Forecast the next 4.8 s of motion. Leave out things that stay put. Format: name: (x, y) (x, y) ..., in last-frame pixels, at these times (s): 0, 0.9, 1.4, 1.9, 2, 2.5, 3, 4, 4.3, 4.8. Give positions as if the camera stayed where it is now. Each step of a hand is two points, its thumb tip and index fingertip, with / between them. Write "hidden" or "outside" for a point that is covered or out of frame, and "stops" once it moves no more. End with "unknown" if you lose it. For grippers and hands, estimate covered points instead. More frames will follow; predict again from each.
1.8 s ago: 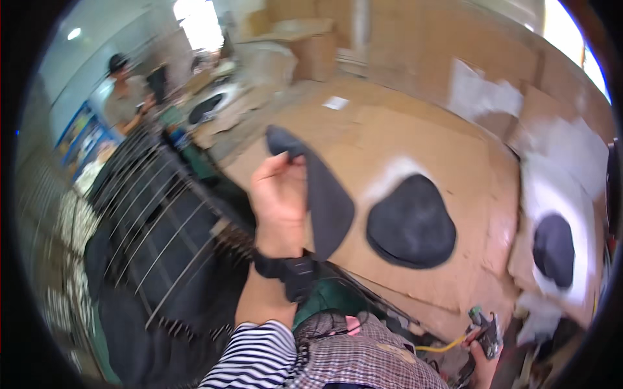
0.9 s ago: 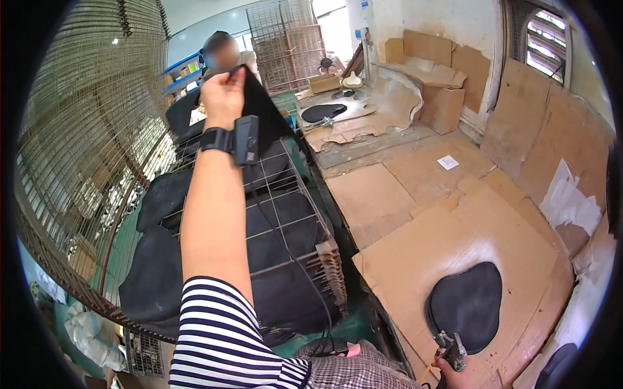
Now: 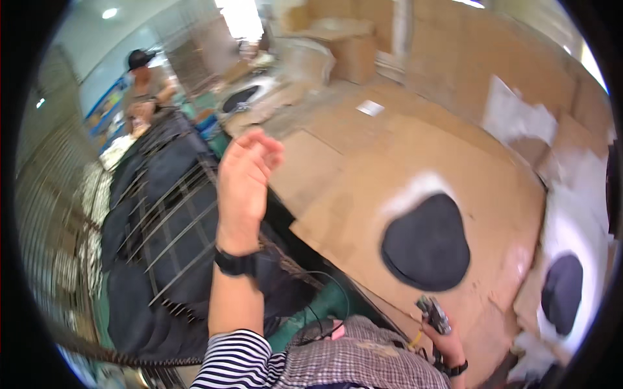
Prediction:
metal spray gun with yellow hose: (434, 315) (471, 346) (458, 332) (420, 310) (415, 314) (403, 308) (414, 330) outside outside (430, 380)
black saddle-shaped fabric piece: (426, 243) (450, 226) (463, 155) (207, 160) (175, 189) (177, 221) stops
left hand: (256, 146)/(261, 133) (443, 203)/(448, 200) (434, 104)/(433, 103) (130, 180)/(131, 168) (121, 232)/(120, 223) (162, 277)/(161, 282) (268, 265)/(263, 265) (369, 256)/(369, 252) (364, 260)/(365, 257) (355, 262)/(355, 260)
right hand: (422, 329)/(428, 311) (457, 357)/(470, 338) (446, 343)/(452, 328) (414, 325)/(412, 307) (408, 322)/(406, 308) (397, 316)/(396, 305) (423, 323)/(419, 311) outside/(444, 377) outside/(468, 376) (406, 388)/(434, 366)

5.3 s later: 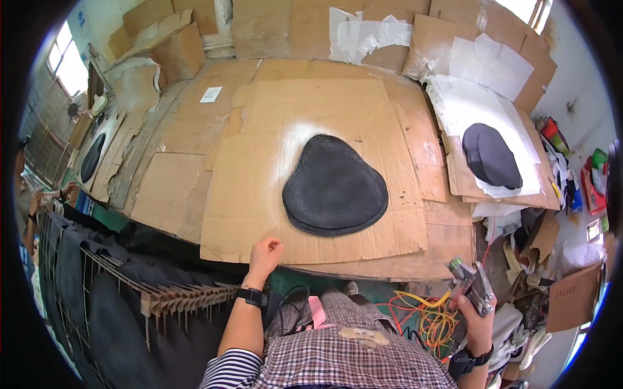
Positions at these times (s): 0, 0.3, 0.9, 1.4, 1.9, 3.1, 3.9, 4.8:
metal spray gun with yellow hose: (474, 285) (469, 299) (475, 272) (478, 292) (472, 289) (469, 292) (473, 291) (475, 308)
black saddle-shaped fabric piece: (334, 186) (334, 186) (334, 186) (334, 186) (334, 186) (358, 122) (245, 157) (213, 212)
left hand: (280, 246)/(279, 245) (284, 236)/(284, 235) (290, 217)/(286, 211) (291, 213)/(287, 208) (294, 208)/(289, 204) (327, 93)/(325, 80) (191, 123)/(200, 104) (154, 202)/(161, 181)
right hand: (460, 297)/(469, 275) (456, 316)/(462, 286) (461, 293)/(465, 262) (467, 309)/(470, 283) (460, 308)/(465, 279) (458, 308)/(462, 281) (461, 307)/(467, 278) (465, 325)/(469, 295)

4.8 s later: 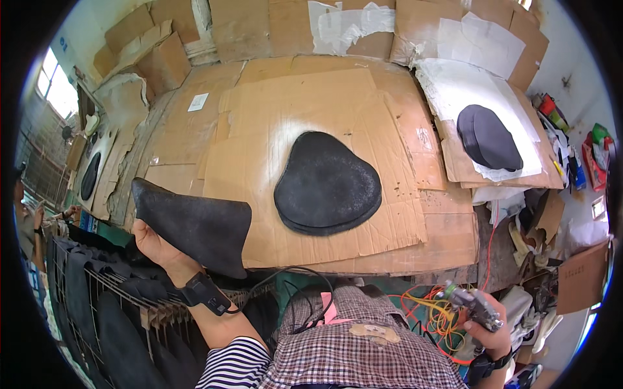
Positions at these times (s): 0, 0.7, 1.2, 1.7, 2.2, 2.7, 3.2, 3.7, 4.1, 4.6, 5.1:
metal spray gun with yellow hose: (475, 305) (480, 273) (476, 269) (468, 295) (486, 273) (472, 266) (461, 240) (403, 226) (377, 232) (361, 241) (346, 252)
black saddle-shaped fabric piece: (200, 224) (204, 230) (220, 222) (222, 220) (225, 217) (232, 218) (243, 204) (187, 272) (151, 370) hidden hidden
left hand: (143, 220)/(147, 199) (153, 223)/(155, 203) (164, 217)/(167, 195) (169, 211)/(171, 193) (176, 207)/(178, 191) (179, 209)/(180, 195) (178, 207)/(163, 184) (115, 361)/(61, 320) unknown
right hand: (464, 324)/(468, 292) (467, 289)/(472, 261) (464, 292)/(467, 262) (461, 313)/(463, 280) (476, 293)/(477, 266) (466, 287)/(465, 258) (457, 255)/(451, 237) (405, 241)/(394, 228) (383, 248)/(379, 248) (363, 255)/(358, 256) (351, 265)/(338, 258)

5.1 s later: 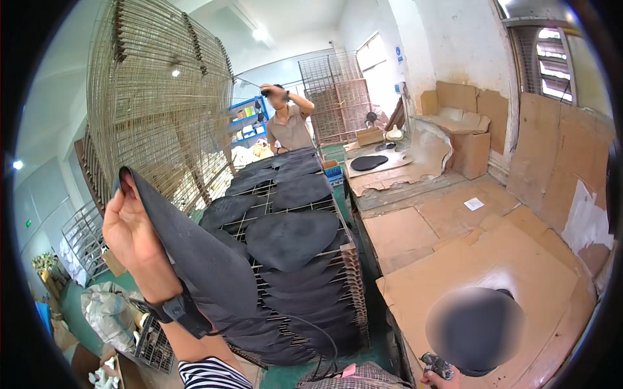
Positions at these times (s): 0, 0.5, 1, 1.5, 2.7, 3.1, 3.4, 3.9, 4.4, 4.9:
metal spray gun with yellow hose: (437, 366) (429, 357) (408, 337) (404, 329) outside outside outside outside (422, 380) (382, 378)
black saddle-shaped fabric piece: (195, 255) (177, 229) (220, 173) (236, 202) stops
black saddle-shaped fabric piece: (475, 329) (475, 329) (475, 329) (475, 329) (476, 332) (497, 323) (538, 275) (498, 242) (240, 219) (204, 251)
left hand: (118, 196)/(122, 177) (129, 163)/(137, 147) (181, 156)/(182, 151) (183, 203)/(186, 205) (436, 325)/(436, 322) (484, 295)/(486, 296) (535, 233)/(537, 234) (472, 210)/(480, 207) (178, 209)/(180, 209) (175, 293)/(171, 289)
right hand: (428, 373)/(430, 364) (420, 365)/(421, 358) (406, 346)/(417, 329) (401, 339)/(413, 320) outside outside outside outside outside outside/(376, 379)

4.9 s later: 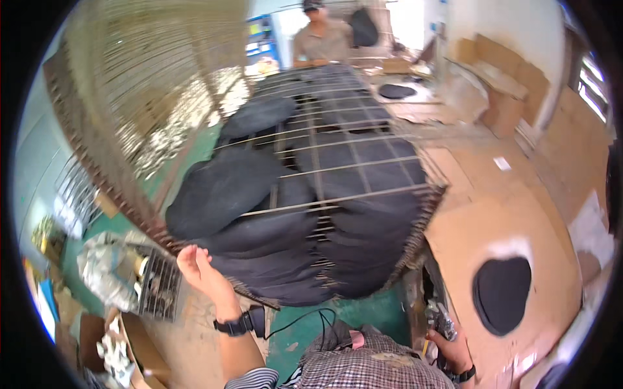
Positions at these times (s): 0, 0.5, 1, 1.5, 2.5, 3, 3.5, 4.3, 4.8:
metal spray gun with yellow hose: (441, 321) (503, 367) (512, 387) (518, 363) (518, 369) (510, 375) (515, 374) (501, 388) (498, 383)
left hand: (199, 250)/(192, 246) (426, 231)/(426, 215) (479, 259)/(483, 244) (458, 259)/(459, 247) (446, 269)/(447, 261) (450, 260)/(451, 256) (459, 261)/(460, 255) (463, 261)/(462, 259) (462, 270)/(462, 265)
right hand: (430, 334)/(434, 321) (495, 368)/(501, 362) (506, 384)/(514, 379) (509, 362)/(518, 356) (511, 367)/(519, 362) (500, 375)/(513, 366) (504, 375)/(516, 366) (492, 388)/(504, 382) (488, 386)/(504, 373)

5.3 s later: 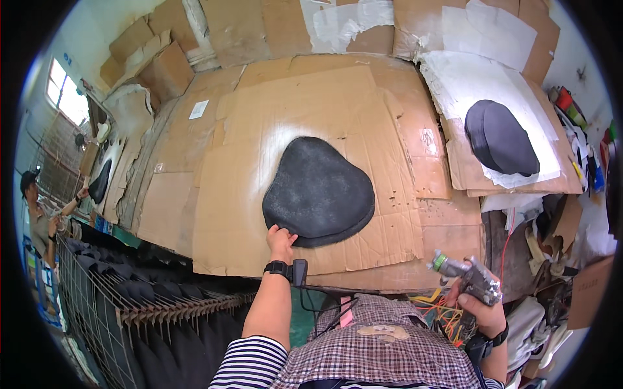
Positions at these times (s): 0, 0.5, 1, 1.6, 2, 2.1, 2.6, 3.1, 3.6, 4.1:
metal spray gun with yellow hose: (469, 277) (462, 289) (453, 296) (464, 306) (476, 330) (460, 340) (466, 309) (450, 338) (452, 338) (465, 328)
black saddle-shaped fabric piece: (317, 190) (326, 149) (279, 101) (178, 220) (173, 252) (172, 251) (178, 283) (197, 265) (201, 278) (210, 258)
left hand: (286, 230)/(281, 223) (289, 139)/(284, 139) (220, 66)/(216, 56) (119, 211)/(121, 199) (131, 261)/(126, 249) (133, 262)/(126, 249) (140, 270)/(138, 263) (151, 256)/(151, 245) (148, 259)/(158, 246) (150, 254)/(153, 237)
right hand: (459, 301)/(461, 266) (450, 313)/(457, 276) (443, 319)/(447, 284) (454, 329)/(456, 290) (460, 352)/(472, 313) (443, 363)/(452, 326) (445, 326)/(461, 285) (434, 360)/(443, 322) (440, 356)/(448, 322) (449, 349)/(462, 314)

